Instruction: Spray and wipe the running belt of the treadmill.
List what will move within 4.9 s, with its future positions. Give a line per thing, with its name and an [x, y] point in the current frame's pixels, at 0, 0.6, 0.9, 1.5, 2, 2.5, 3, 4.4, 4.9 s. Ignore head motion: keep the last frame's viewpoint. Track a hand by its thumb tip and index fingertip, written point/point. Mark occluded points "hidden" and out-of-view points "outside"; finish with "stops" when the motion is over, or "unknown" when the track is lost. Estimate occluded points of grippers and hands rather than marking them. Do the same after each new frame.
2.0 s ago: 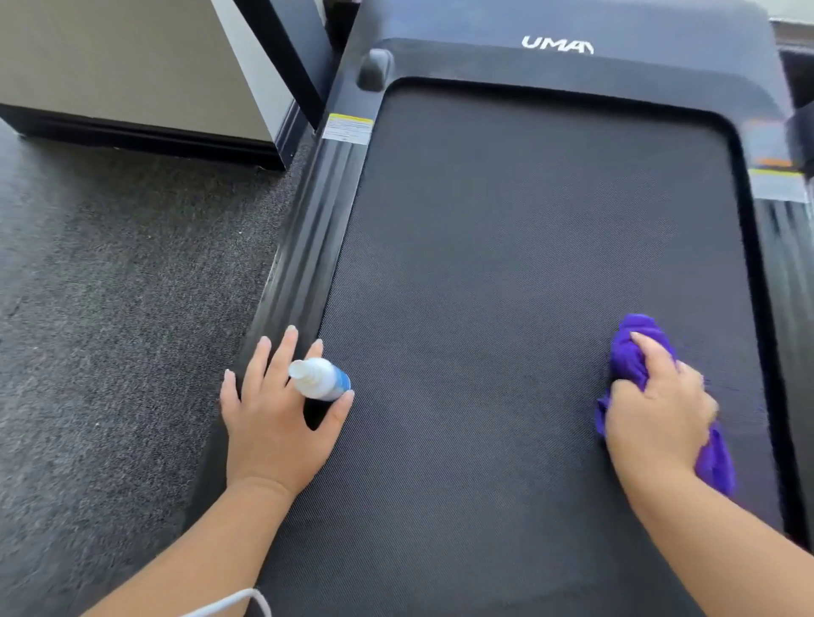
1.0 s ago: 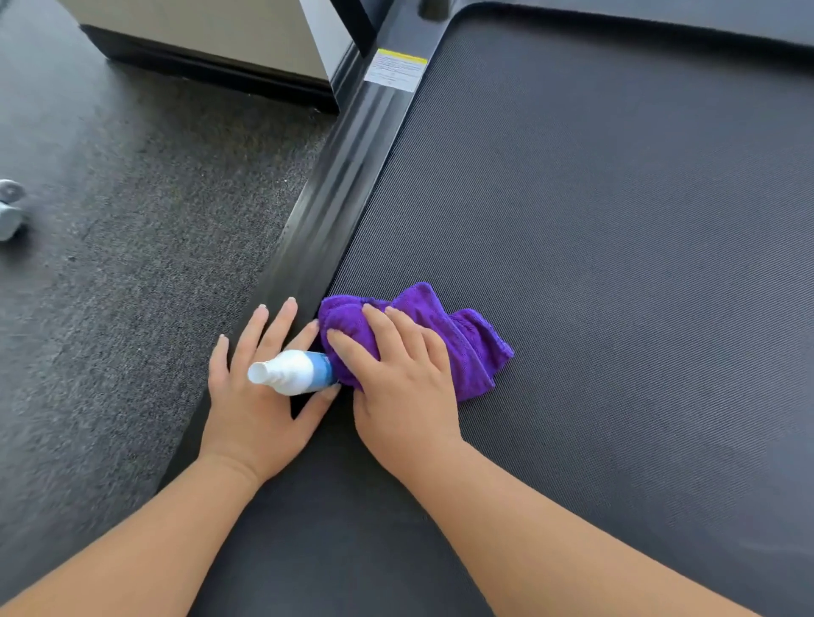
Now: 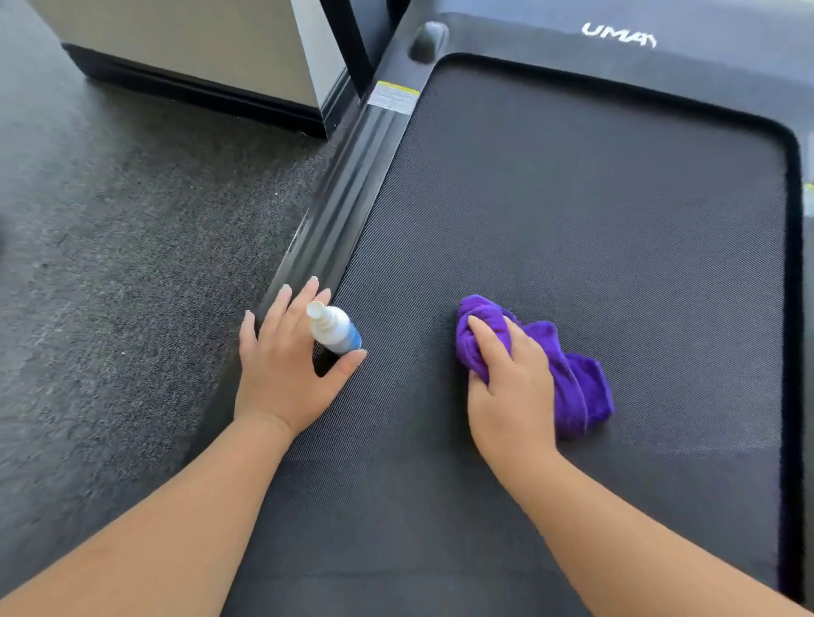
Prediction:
small white spray bottle with blue label: [334, 328] [321, 323] [321, 331] [507, 366] [589, 368] [536, 398] [442, 400] [177, 499] [182, 489]
purple cloth: [537, 366] [429, 336] [491, 371] [738, 434] [730, 433] [729, 432] [733, 438] [385, 394] [449, 413]
left hand: [359, 349]/[322, 294] [347, 309]/[328, 281] [337, 301]/[346, 324] [545, 339]/[507, 384] [630, 349]/[567, 384] [559, 382]/[512, 393] [469, 388]/[426, 405] [191, 492]/[199, 450] [232, 478]/[200, 429]
right hand: [478, 378]/[474, 327] [386, 375]/[362, 320] [462, 408]/[429, 354] [681, 445]/[703, 384] [671, 436]/[696, 385] [674, 436]/[696, 387] [677, 433]/[700, 388] [298, 376]/[323, 326] [402, 421]/[395, 368]

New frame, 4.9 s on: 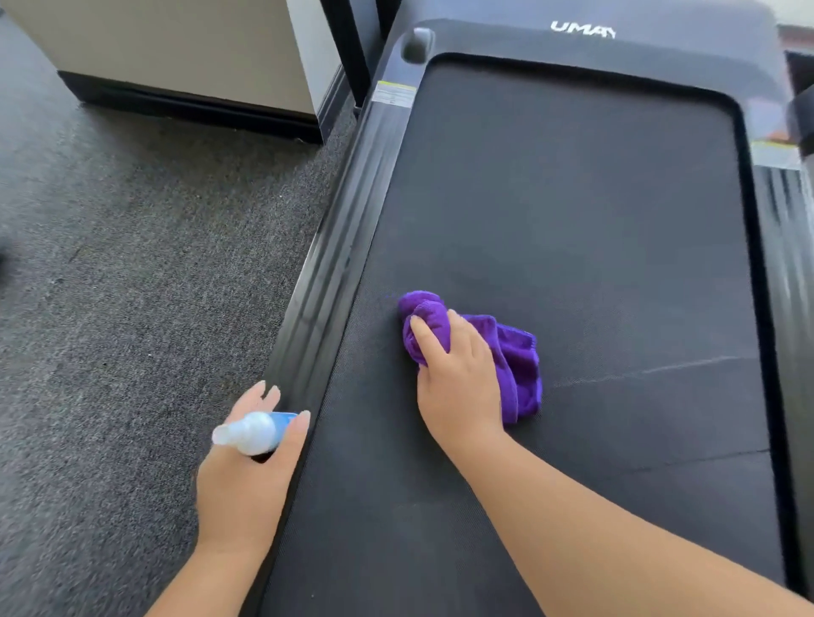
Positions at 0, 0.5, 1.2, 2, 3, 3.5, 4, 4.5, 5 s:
small white spray bottle with blue label: [258, 433] [262, 429] [274, 426] [334, 425] [425, 452] [417, 440] [408, 436] [411, 440] [425, 432]
purple cloth: [477, 356] [717, 417] [478, 396] [654, 434] [716, 455] stops
left hand: [302, 419]/[265, 383] [309, 423]/[283, 377] [309, 420]/[277, 374] [377, 420]/[335, 374] [455, 436]/[420, 386] [453, 434]/[423, 380] [452, 430]/[419, 382] [455, 431]/[419, 379] [465, 447]/[400, 381]
right hand: [436, 369]/[425, 322] [705, 429]/[723, 388] [417, 394]/[422, 356] [647, 471]/[630, 409] [676, 440]/[719, 423] [671, 438]/[717, 419] [683, 441]/[714, 423] stops

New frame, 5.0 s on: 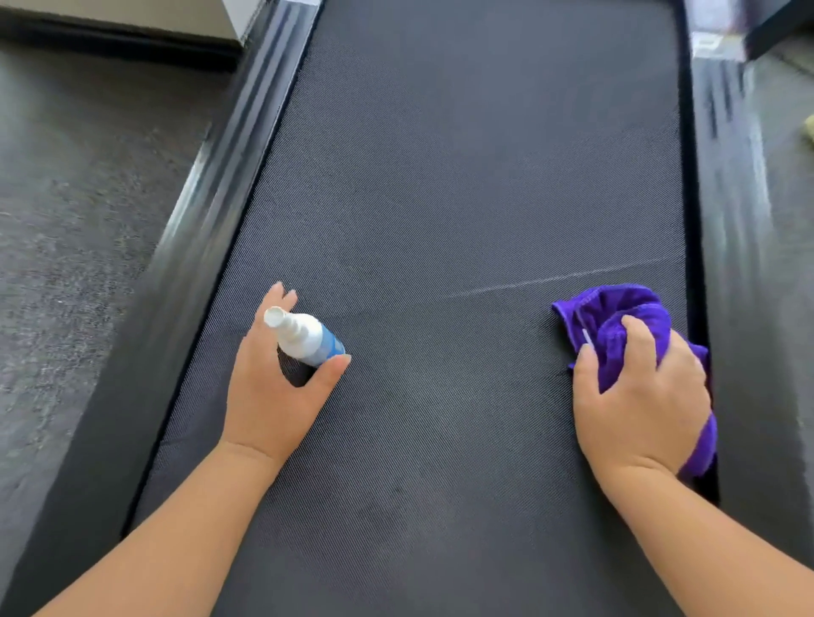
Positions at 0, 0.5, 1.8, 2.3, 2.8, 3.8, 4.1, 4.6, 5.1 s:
small white spray bottle with blue label: [308, 340] [360, 381] [397, 448] [262, 430] [276, 438] [273, 425] [273, 423] [231, 422] [240, 453]
purple cloth: [635, 361] [637, 361] [632, 361] [447, 368] [373, 341] [376, 344] [375, 343] [373, 348] [297, 330]
left hand: [348, 351]/[285, 289] [397, 377]/[358, 306] [434, 459]/[410, 371] [302, 430]/[274, 375] [309, 428]/[271, 367] [302, 419]/[275, 366] [302, 420]/[275, 365] [252, 440]/[239, 408] [246, 466]/[226, 402]
right hand: [595, 347]/[638, 325] [597, 348]/[638, 328] [582, 349]/[626, 327] [383, 372]/[390, 333] [307, 362]/[312, 331] [309, 362]/[306, 311] [306, 359]/[308, 302] [306, 361]/[313, 312] [228, 345]/[233, 299]

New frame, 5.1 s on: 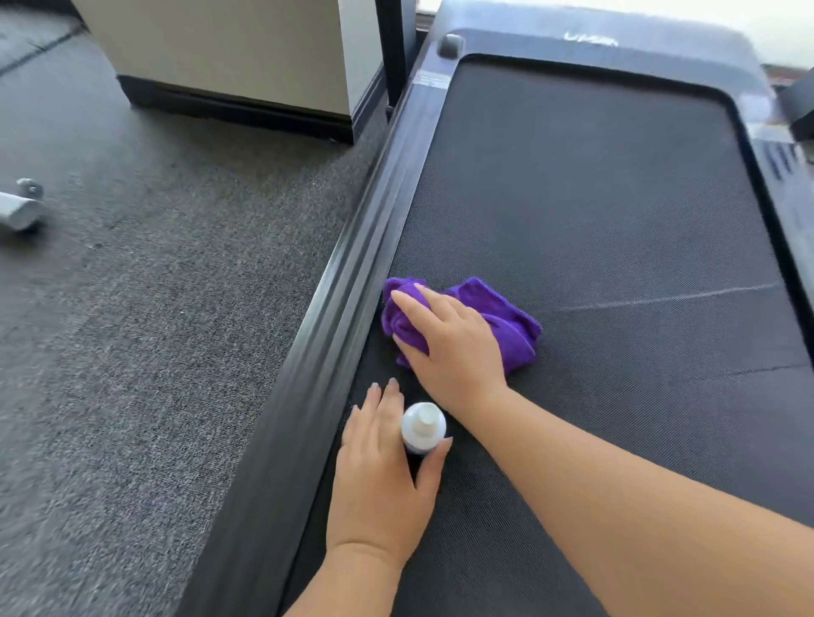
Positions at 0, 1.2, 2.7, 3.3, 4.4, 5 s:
small white spray bottle with blue label: [424, 427] [408, 425] [405, 425] [408, 426] [405, 430] [407, 409]
purple cloth: [463, 324] [788, 397] outside [486, 367] [812, 474] [812, 481]
left hand: [443, 434]/[398, 385] [439, 431]/[394, 388] [436, 438]/[392, 388] [436, 441]/[389, 391] [439, 440]/[392, 391] [437, 436]/[398, 411]
right hand: [403, 333]/[403, 296] [731, 383]/[757, 352] [774, 445]/[788, 408] [437, 396]/[422, 356] [755, 466]/[776, 426] [743, 464]/[762, 428]

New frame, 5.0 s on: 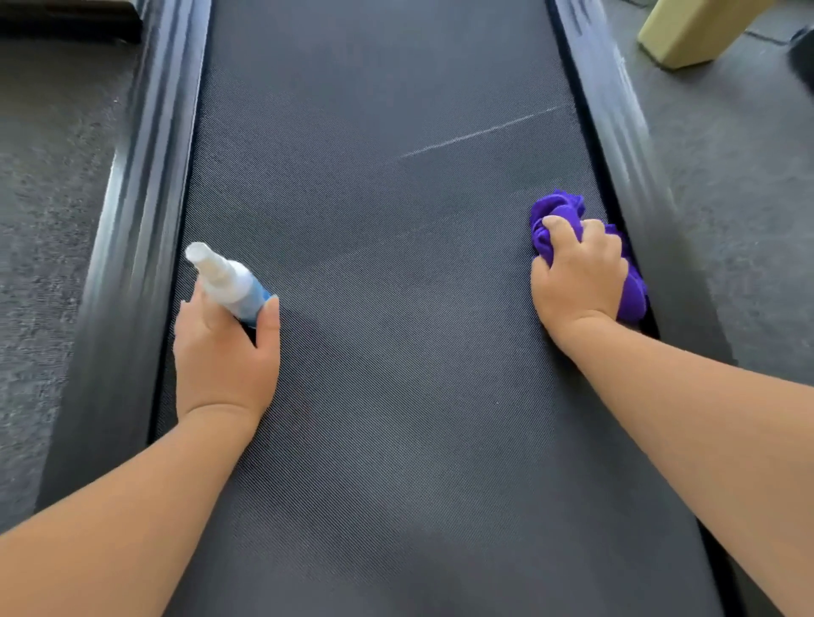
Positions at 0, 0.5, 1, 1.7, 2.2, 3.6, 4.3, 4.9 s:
small white spray bottle with blue label: [233, 286] [226, 283] [295, 366] [341, 383] [351, 385] [339, 385] [345, 383] [335, 377]
purple cloth: [585, 253] [580, 321] [580, 330] [569, 310] [244, 284] [446, 298] [349, 298] [596, 398]
left hand: [267, 301]/[231, 293] [268, 297]/[245, 304] [331, 386]/[315, 388] [359, 405]/[314, 356] [359, 400]/[317, 364] [358, 401]/[318, 362] [360, 399]/[317, 361] [361, 403]/[310, 356]
right hand: [540, 257]/[553, 225] [511, 323]/[529, 279] [512, 313]/[530, 273] [514, 283]/[552, 240] [223, 306]/[181, 267] [399, 305]/[390, 264] [335, 332]/[305, 306] [535, 394]/[568, 354]

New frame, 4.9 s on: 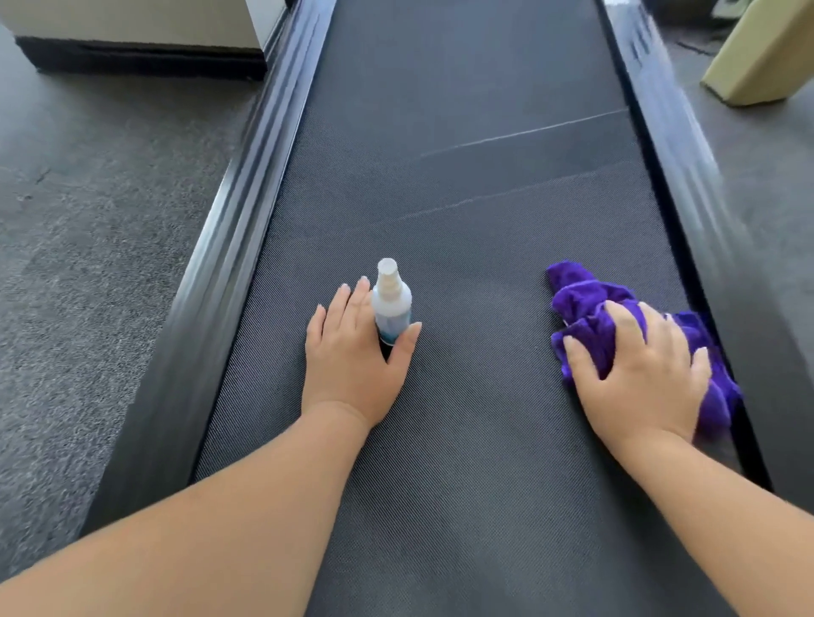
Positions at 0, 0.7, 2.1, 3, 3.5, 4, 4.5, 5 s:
small white spray bottle with blue label: [392, 305] [239, 391] [203, 472] [308, 452] [332, 429] [341, 434] [347, 425] [347, 410]
purple cloth: [639, 346] [639, 360] [529, 441] stops
left hand: [412, 323]/[371, 290] [274, 422]/[258, 423] [234, 502]/[252, 425] [261, 497]/[248, 424] stops
right hand: [577, 346]/[613, 317] [580, 340]/[612, 308] [139, 527]/[143, 487] [321, 348]/[289, 400] [333, 334]/[318, 344] [330, 360]/[318, 374] [360, 349]/[348, 350] [317, 345]/[343, 380]

